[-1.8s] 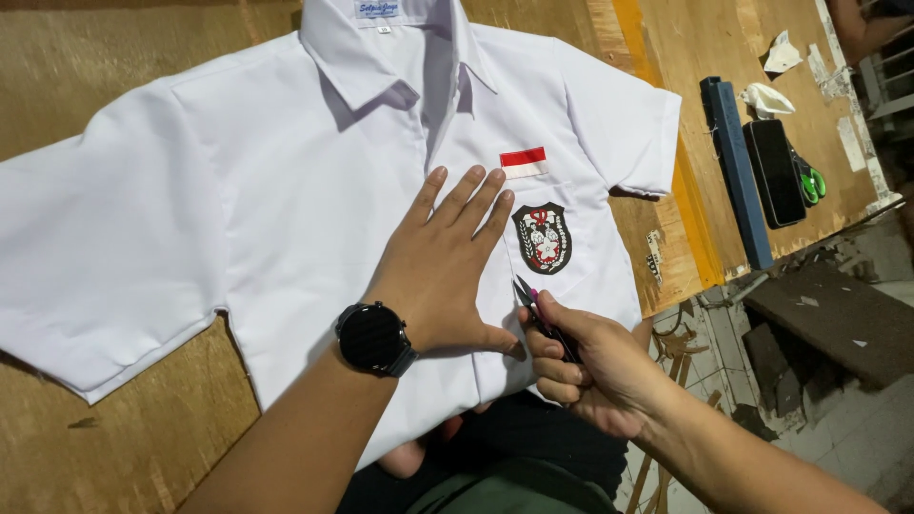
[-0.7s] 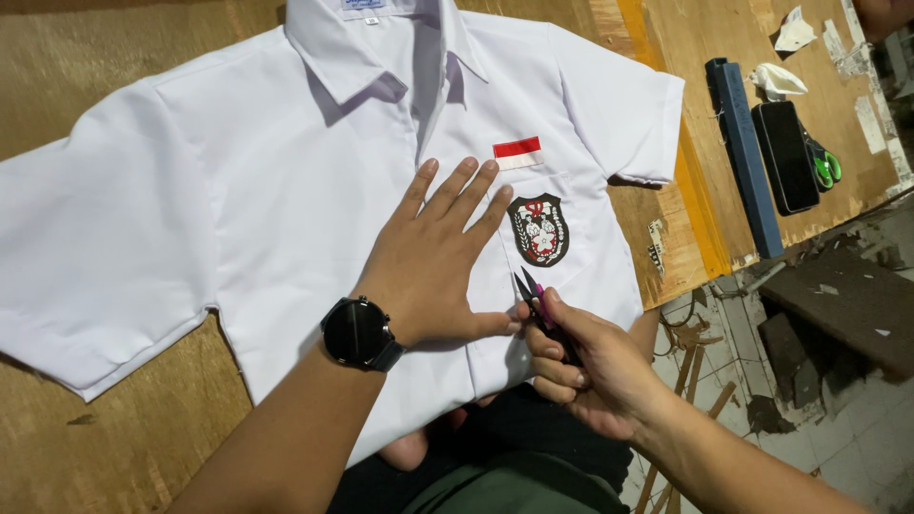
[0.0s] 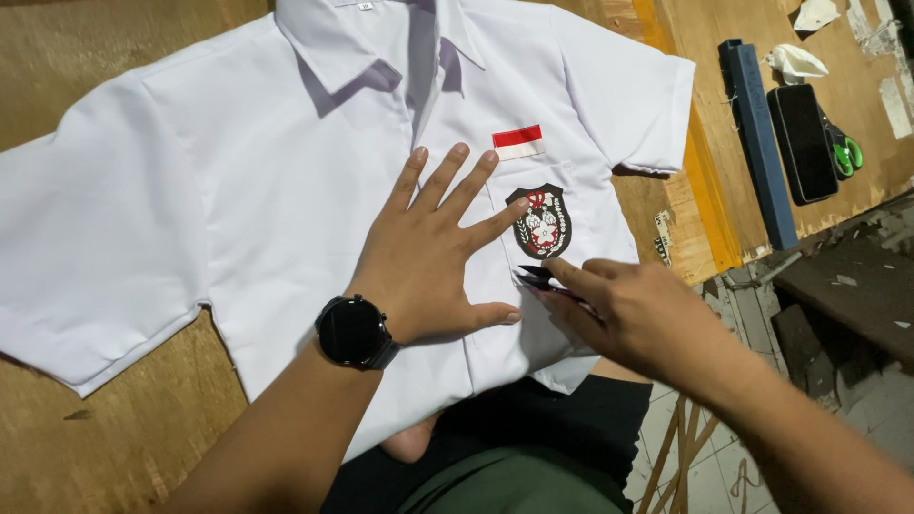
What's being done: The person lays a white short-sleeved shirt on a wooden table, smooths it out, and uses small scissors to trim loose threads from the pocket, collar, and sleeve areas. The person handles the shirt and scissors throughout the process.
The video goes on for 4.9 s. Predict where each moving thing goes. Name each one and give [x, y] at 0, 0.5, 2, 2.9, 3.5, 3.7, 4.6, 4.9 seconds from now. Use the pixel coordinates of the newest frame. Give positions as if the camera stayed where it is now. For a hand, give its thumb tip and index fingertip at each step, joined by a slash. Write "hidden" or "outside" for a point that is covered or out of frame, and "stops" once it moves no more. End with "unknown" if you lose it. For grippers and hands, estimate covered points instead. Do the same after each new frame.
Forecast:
black and pink thread snips: [551, 286] [621, 192] [569, 249] [546, 236] stops
left hand: [525, 316]/[531, 201] [497, 252]/[488, 221] [514, 225]/[503, 212] [516, 223]/[500, 211] [519, 229]/[502, 223] [508, 227]/[498, 220] [518, 223]/[503, 215] [517, 224]/[500, 216]
right hand: [546, 305]/[544, 266] [614, 200]/[595, 189] [571, 254]/[561, 232] [546, 246]/[530, 227] stops

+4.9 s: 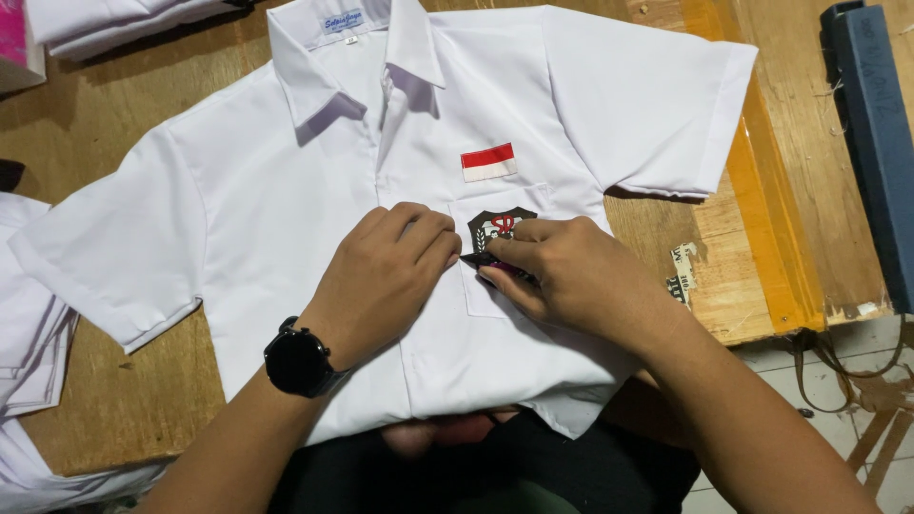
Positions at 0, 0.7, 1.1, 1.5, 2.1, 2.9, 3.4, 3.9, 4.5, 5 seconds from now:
white short-sleeved shirt with badge: [376, 196] [376, 196] [376, 196] [376, 196] [376, 196] [355, 262] [319, 271] [87, 306] hidden hidden
black and pink thread snips: [496, 263] [496, 263] [501, 262] [497, 264] [568, 295] [589, 349] [590, 347] [506, 277] hidden hidden
left hand: [454, 252]/[448, 242] [454, 251]/[447, 242] [288, 274]/[295, 273] unknown
right hand: [491, 273]/[482, 255] [492, 276]/[481, 249] [496, 275]/[489, 244] [491, 283]/[488, 248] [549, 304]/[548, 275] [505, 337]/[545, 304] [475, 311]/[526, 269] [340, 291]/[361, 267] [40, 136]/[133, 149] unknown

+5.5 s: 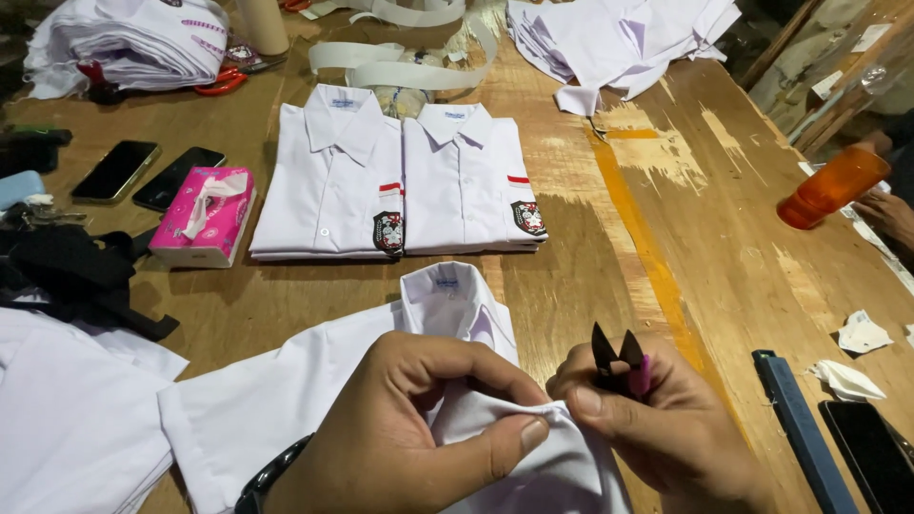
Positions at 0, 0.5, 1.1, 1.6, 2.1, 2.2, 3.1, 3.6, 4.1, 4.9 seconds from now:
black and pink thread snips: [624, 368] [626, 376] [622, 417] [588, 411] stops
left hand: [544, 429]/[548, 415] [547, 407]/[542, 405] [545, 401]/[544, 397] [547, 408]/[546, 403] [545, 406]/[545, 408] [547, 405]/[544, 408] [547, 403]/[543, 405] [549, 403]/[544, 401] [549, 403]/[545, 402] [550, 412]/[548, 407]
right hand: [581, 402]/[585, 409] [581, 385]/[580, 419] [620, 431]/[610, 377] [577, 423]/[582, 383] [573, 423]/[586, 380] [572, 422]/[586, 383] [576, 411]/[583, 380] [579, 409]/[582, 379] [584, 408]/[584, 385] [581, 418]/[592, 396]

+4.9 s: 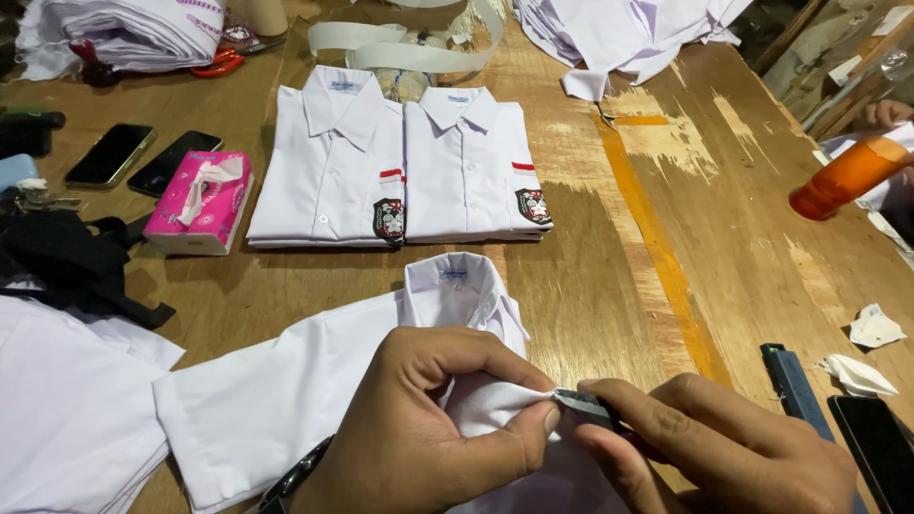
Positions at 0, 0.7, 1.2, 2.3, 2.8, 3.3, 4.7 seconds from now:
right hand: [587, 418]/[599, 395] [601, 417]/[600, 388] [605, 433]/[603, 395] [597, 432]/[595, 393] [597, 435]/[594, 388] [594, 428]/[597, 391] [587, 431]/[597, 398]

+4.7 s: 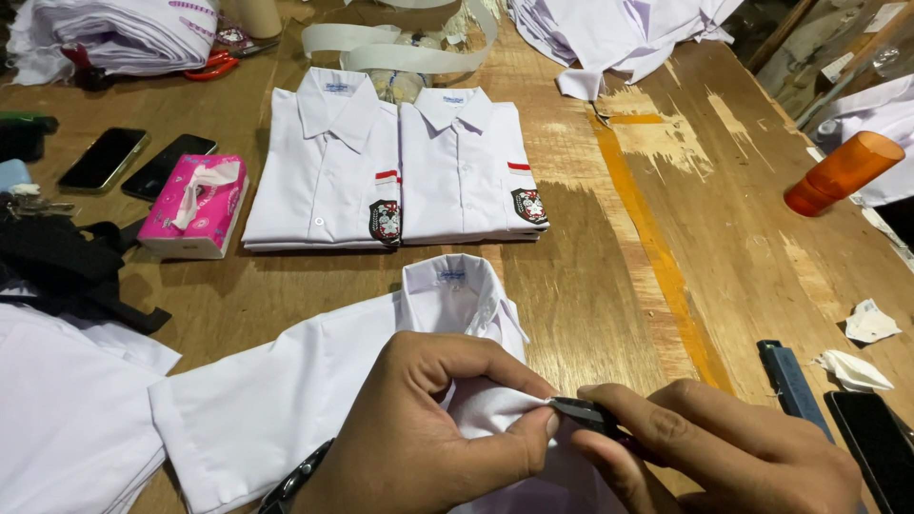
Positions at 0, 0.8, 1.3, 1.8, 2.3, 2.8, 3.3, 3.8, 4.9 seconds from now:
white short-sleeved shirt with badge: [476, 400] [479, 399] [481, 396] [480, 397] [479, 397] [482, 398] [484, 397] [484, 393] outside
black and pink thread snips: [590, 415] [596, 417] [600, 410] [599, 413] [598, 412] [597, 411] [600, 411] [628, 410] outside
left hand: [554, 417]/[555, 411] [558, 420]/[564, 415] [551, 409]/[565, 400] [553, 408]/[563, 403] [551, 403]/[566, 403] [551, 403]/[570, 405] [554, 403]/[569, 404] [551, 403]/[565, 396] outside
right hand: [585, 431]/[594, 398] [583, 428]/[602, 406] [587, 419]/[601, 399] [583, 425]/[597, 400] [586, 426]/[597, 397] [585, 425]/[601, 400] [589, 425]/[602, 396] [552, 429]/[576, 418] outside

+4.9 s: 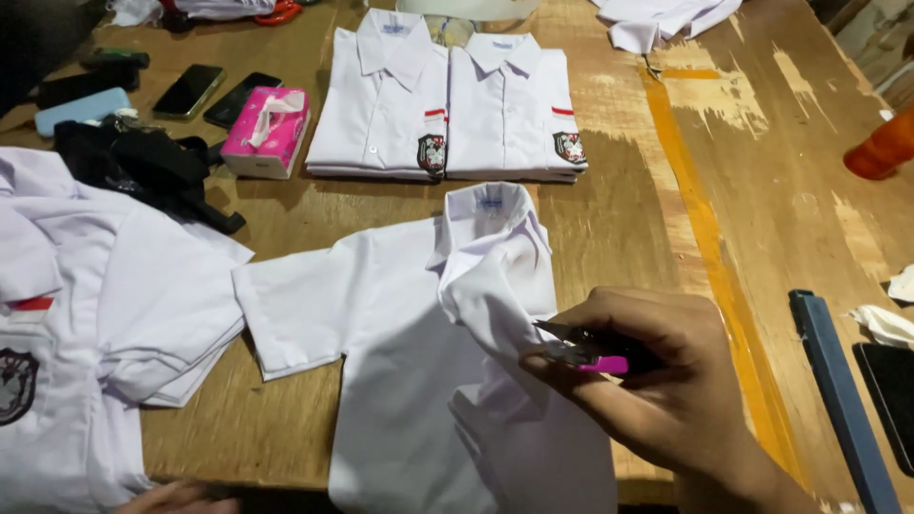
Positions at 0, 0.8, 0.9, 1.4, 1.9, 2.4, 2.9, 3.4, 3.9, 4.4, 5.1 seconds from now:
white short-sleeved shirt with badge: [450, 357] [430, 442] [427, 443] [427, 430] [425, 423] [423, 421] [424, 438] [427, 450] [432, 448] stops
black and pink thread snips: [588, 353] outside outside outside outside outside outside outside outside outside outside
left hand: [256, 504]/[260, 478] outside outside outside outside/[456, 501] outside/[452, 424] outside/[468, 458] outside/[468, 460] outside/[480, 472] outside/[485, 475] outside/[489, 476]
right hand: [526, 369]/[550, 355] outside/[514, 495] outside/[535, 509] outside outside outside outside outside outside outside outside

